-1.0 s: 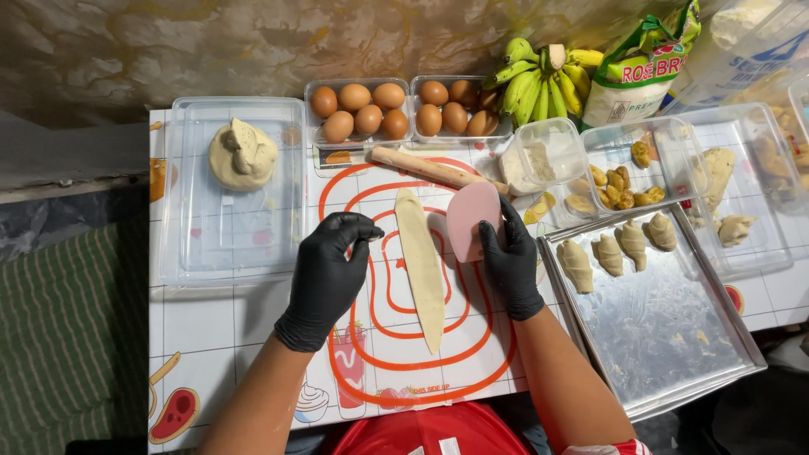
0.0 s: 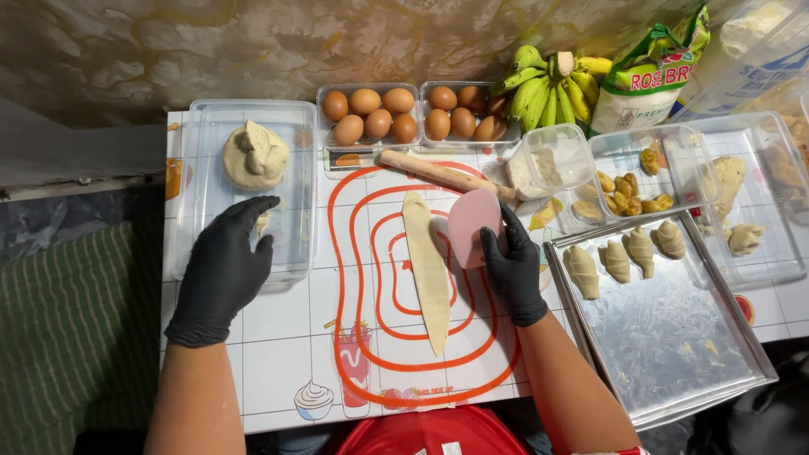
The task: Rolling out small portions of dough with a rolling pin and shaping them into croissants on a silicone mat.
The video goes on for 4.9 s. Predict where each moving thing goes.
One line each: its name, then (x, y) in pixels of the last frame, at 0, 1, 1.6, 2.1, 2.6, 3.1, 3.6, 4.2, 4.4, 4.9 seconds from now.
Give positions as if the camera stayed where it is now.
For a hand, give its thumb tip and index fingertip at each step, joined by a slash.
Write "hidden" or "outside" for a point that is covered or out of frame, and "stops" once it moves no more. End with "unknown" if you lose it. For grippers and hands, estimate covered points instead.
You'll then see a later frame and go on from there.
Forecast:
pink dough scraper: (473, 225) (468, 217) (439, 197) (438, 194) (437, 193) (433, 200) (435, 208) (432, 209) (440, 241) (438, 228)
left hand: (267, 236)/(279, 198) (422, 235)/(417, 196) (421, 233)/(414, 190) stops
right hand: (488, 231)/(505, 203) (476, 226)/(494, 190) (448, 207)/(451, 171) (446, 210)/(449, 166) (446, 209)/(451, 167) (444, 215)/(443, 175) (444, 229)/(446, 188) (436, 232)/(441, 201) (446, 265)/(449, 231) (450, 247)/(450, 210)

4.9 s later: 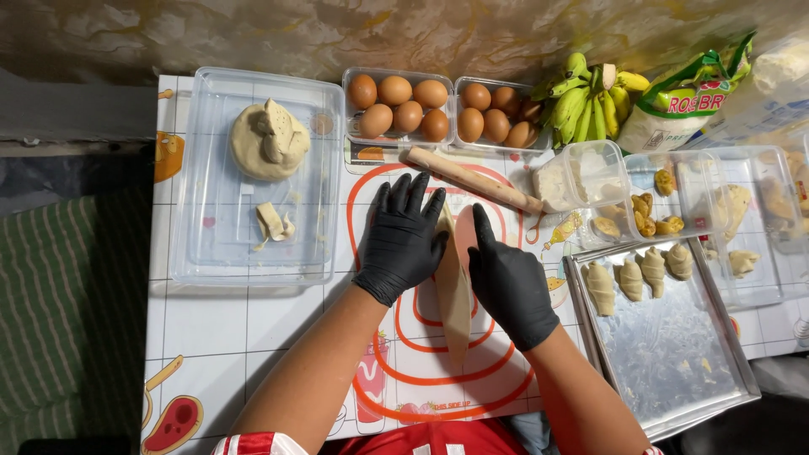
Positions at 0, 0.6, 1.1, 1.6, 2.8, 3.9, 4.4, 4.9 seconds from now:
pink dough scraper: (466, 236) (474, 257) (476, 271) (478, 291) (476, 315) (482, 265) (522, 277) (538, 267)
thin dough trimming strip: hidden hidden hidden hidden (461, 280) (467, 294) (495, 292) (499, 285)
right hand: (477, 257)/(481, 218) (486, 278)/(491, 230) (488, 292)/(493, 245) (485, 312)/(493, 266) (484, 341)/(491, 291) (493, 284)/(505, 241) (541, 281)/(548, 247) (562, 276)/(566, 246)

